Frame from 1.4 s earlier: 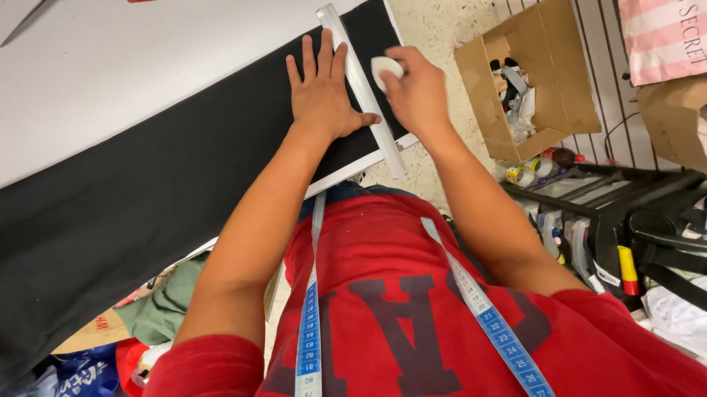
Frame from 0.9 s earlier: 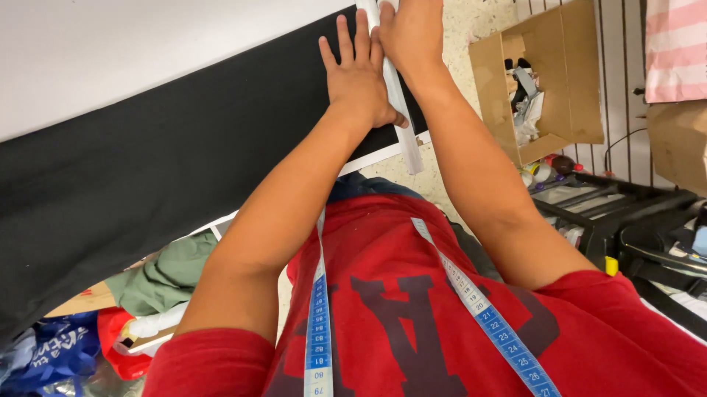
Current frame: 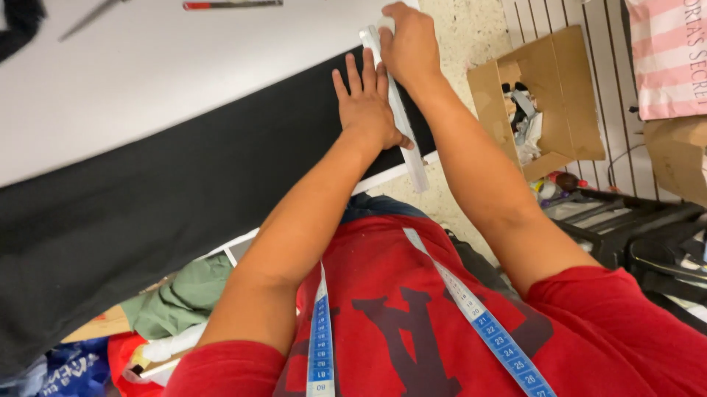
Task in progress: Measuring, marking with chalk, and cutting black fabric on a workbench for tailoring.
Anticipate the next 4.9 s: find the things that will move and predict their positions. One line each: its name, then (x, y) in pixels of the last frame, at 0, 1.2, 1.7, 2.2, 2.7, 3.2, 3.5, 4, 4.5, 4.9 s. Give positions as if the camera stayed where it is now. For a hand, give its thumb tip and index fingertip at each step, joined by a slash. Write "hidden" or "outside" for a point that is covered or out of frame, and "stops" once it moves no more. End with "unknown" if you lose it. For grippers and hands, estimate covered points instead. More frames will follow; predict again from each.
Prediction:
metal ruler: (395, 108) (395, 104) (393, 106) (393, 108) (414, 171) stops
white tailor's chalk: (387, 24) hidden hidden hidden hidden hidden (419, 60) (395, 52) (412, 101) (444, 159)
left hand: (410, 147)/(382, 60) (412, 146)/(379, 60) (408, 145)/(379, 63) (410, 144)/(380, 62) (404, 149)/(398, 62) (401, 137)/(379, 62) (407, 135)/(378, 58) (407, 132)/(376, 57) (409, 130)/(377, 54) (411, 133)/(382, 56)
right hand: (388, 28)/(388, 10) (439, 103)/(446, 90) (421, 152)/(433, 134) (432, 91)/(419, 92) (402, 110)/(398, 94) (397, 112)/(391, 84) (418, 58)/(412, 43) (400, 57)/(402, 34) (416, 108)/(411, 88) (455, 161)/(450, 147)

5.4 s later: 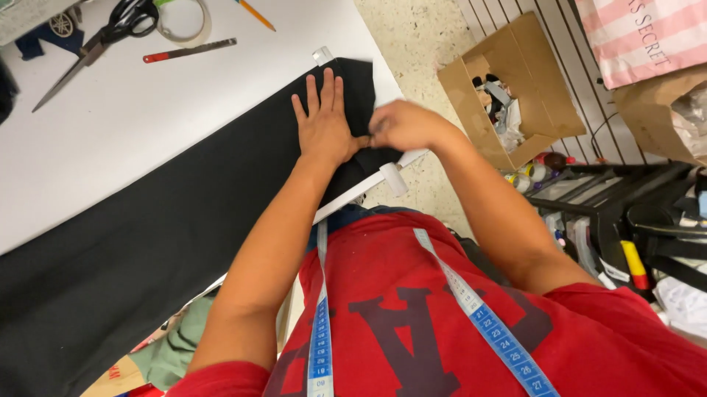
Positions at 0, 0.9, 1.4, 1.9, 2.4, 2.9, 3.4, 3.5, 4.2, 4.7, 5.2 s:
white tailor's chalk: hidden hidden hidden (346, 52) hidden hidden hidden hidden (467, 191) hidden hidden
black fabric trousers: (171, 226) (173, 251) (175, 228) (172, 228) (181, 223) (178, 221) (178, 226) (181, 227) (175, 231) (182, 219) (182, 219)
left hand: (367, 147)/(337, 83) (406, 171)/(381, 95) (377, 150)/(341, 86) (380, 144)/(334, 79) (382, 144)/(335, 78) (381, 144)/(337, 79) (378, 148)/(335, 82) (378, 148)/(336, 82) (358, 107)/(342, 64) (165, 260)/(126, 255) (58, 274)/(23, 269)
right hand: (378, 144)/(380, 144) (363, 125)/(354, 114) (364, 109)/(369, 92) (342, 53)/(342, 37) (381, 119)/(378, 122) (400, 160)/(397, 149) (332, 47)/(327, 39) (331, 44)/(327, 34) (454, 172)/(457, 167) (363, 141)/(339, 123) (378, 122)/(360, 99)

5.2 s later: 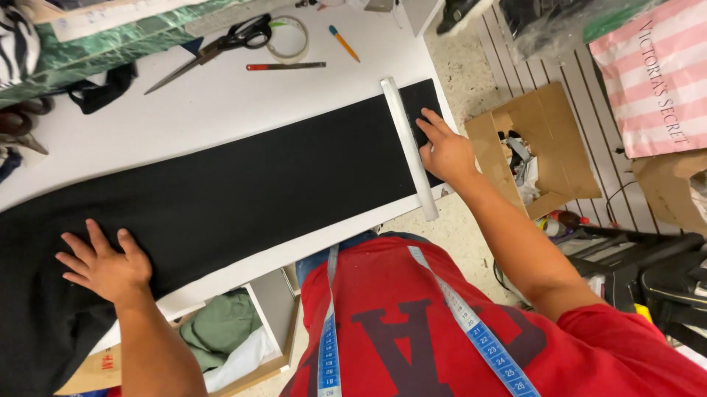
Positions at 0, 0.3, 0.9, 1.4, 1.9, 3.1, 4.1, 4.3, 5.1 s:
white tailor's chalk: hidden hidden (454, 230) hidden hidden hidden (434, 72) (433, 75) (433, 69)
blue and white measuring tape: (328, 347) (328, 347) (462, 285) (566, 222) (601, 218) (542, 199) (521, 206) (517, 210) (508, 212)
left hand: (125, 231)/(91, 222) (143, 244)/(97, 237) (419, 234)/(426, 225) (390, 252)/(395, 242) (476, 185)/(474, 170) (450, 108)/(429, 83) (464, 120)/(428, 87) stops
right hand: (433, 143)/(420, 121) (465, 132)/(451, 117) (445, 261)/(436, 268) (530, 173)/(521, 169) (519, 173)/(509, 181) (438, 76)/(451, 83) (436, 68)/(433, 57) (433, 63)/(436, 67) (433, 63)/(432, 57)

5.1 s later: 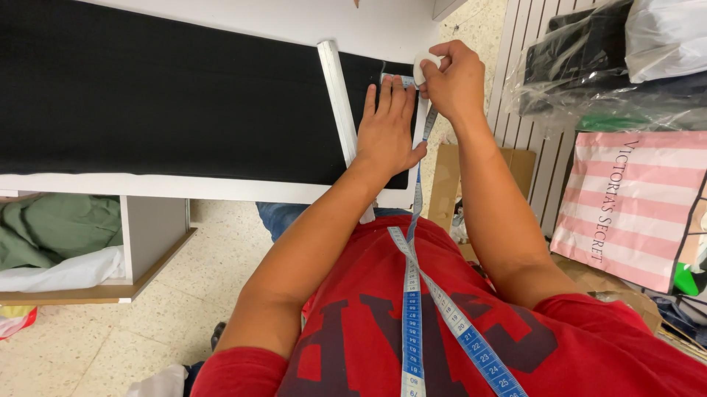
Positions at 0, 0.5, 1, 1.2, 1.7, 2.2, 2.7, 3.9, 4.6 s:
white tailor's chalk: (424, 68) (424, 70) (426, 68) (425, 68) (424, 70) (427, 67) (421, 67) (443, 90) hidden
left hand: (427, 143)/(412, 87) (428, 142)/(412, 87) (428, 142)/(412, 87) (427, 142)/(412, 87) (427, 142)/(412, 87) (427, 142)/(412, 86) (428, 142)/(412, 85) (428, 145)/(414, 87) (409, 197)/(410, 164)
right hand: (427, 61)/(429, 55) (425, 64)/(431, 57) (428, 64)/(433, 58) (426, 62)/(432, 56) (425, 64)/(431, 58) (428, 60)/(433, 55) (423, 62)/(429, 55) (427, 88)/(438, 73) (414, 156)/(421, 158)

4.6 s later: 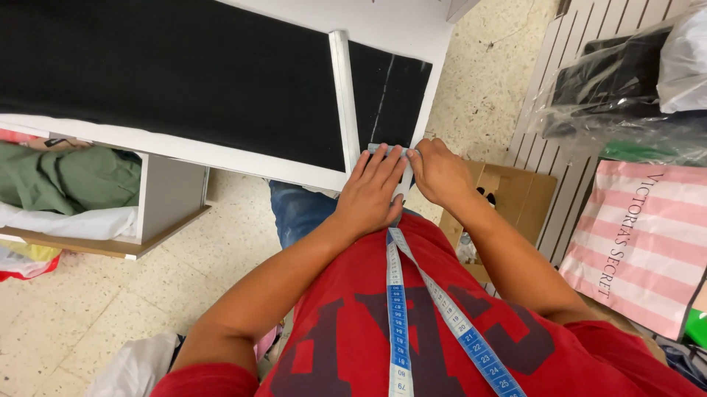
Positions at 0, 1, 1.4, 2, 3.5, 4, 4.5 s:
white tailor's chalk: hidden (436, 167) (411, 148) (412, 138) (419, 178) (414, 178) (428, 179)
blue and white measuring tape: (394, 270) (376, 284) (348, 297) (332, 299) (322, 306) (320, 316) (315, 318)
left hand: (399, 193)/(403, 160) (402, 197)/(397, 156) (396, 202)/(395, 155) (388, 207)/(395, 157) (379, 230)/(385, 189) (371, 230)/(383, 193) (370, 231)/(383, 193)
right hand: (410, 154)/(419, 158) (434, 173)/(436, 146) (413, 148)/(425, 143) (412, 136)/(416, 129) (396, 184)/(398, 184) (394, 182)/(400, 184) (409, 179)/(412, 175)

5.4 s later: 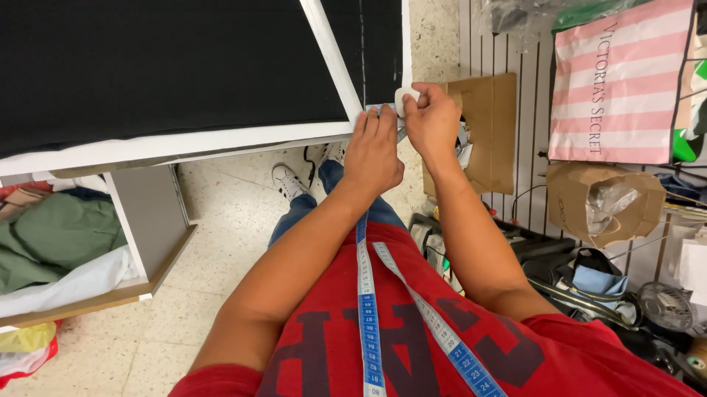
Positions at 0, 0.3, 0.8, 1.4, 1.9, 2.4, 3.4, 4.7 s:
metal ruler: (335, 61) (335, 61) (335, 61) (335, 61) (325, 33) outside outside outside
white tailor's chalk: (405, 99) (407, 94) (403, 82) (427, 107) (435, 90) outside outside outside
blue and white measuring tape: (365, 270) (367, 263) (368, 255) (359, 244) (357, 206) (271, 140) (166, 173) (166, 173)
black-handled scissors: hidden hidden hidden hidden outside outside outside (408, 140)
left hand: (393, 157)/(392, 111) (390, 156)/(395, 109) (393, 154)/(394, 112) (388, 151)/(400, 112) (348, 137)/(352, 104) (125, 35)/outside (231, 108)/(251, 74) (393, 85)/(369, 28)
right hand: (407, 99)/(413, 88) (408, 95)/(413, 85) (403, 91)/(409, 82) (414, 110)/(418, 89) (412, 105)/(412, 100) outside outside (391, 183)/(402, 158)

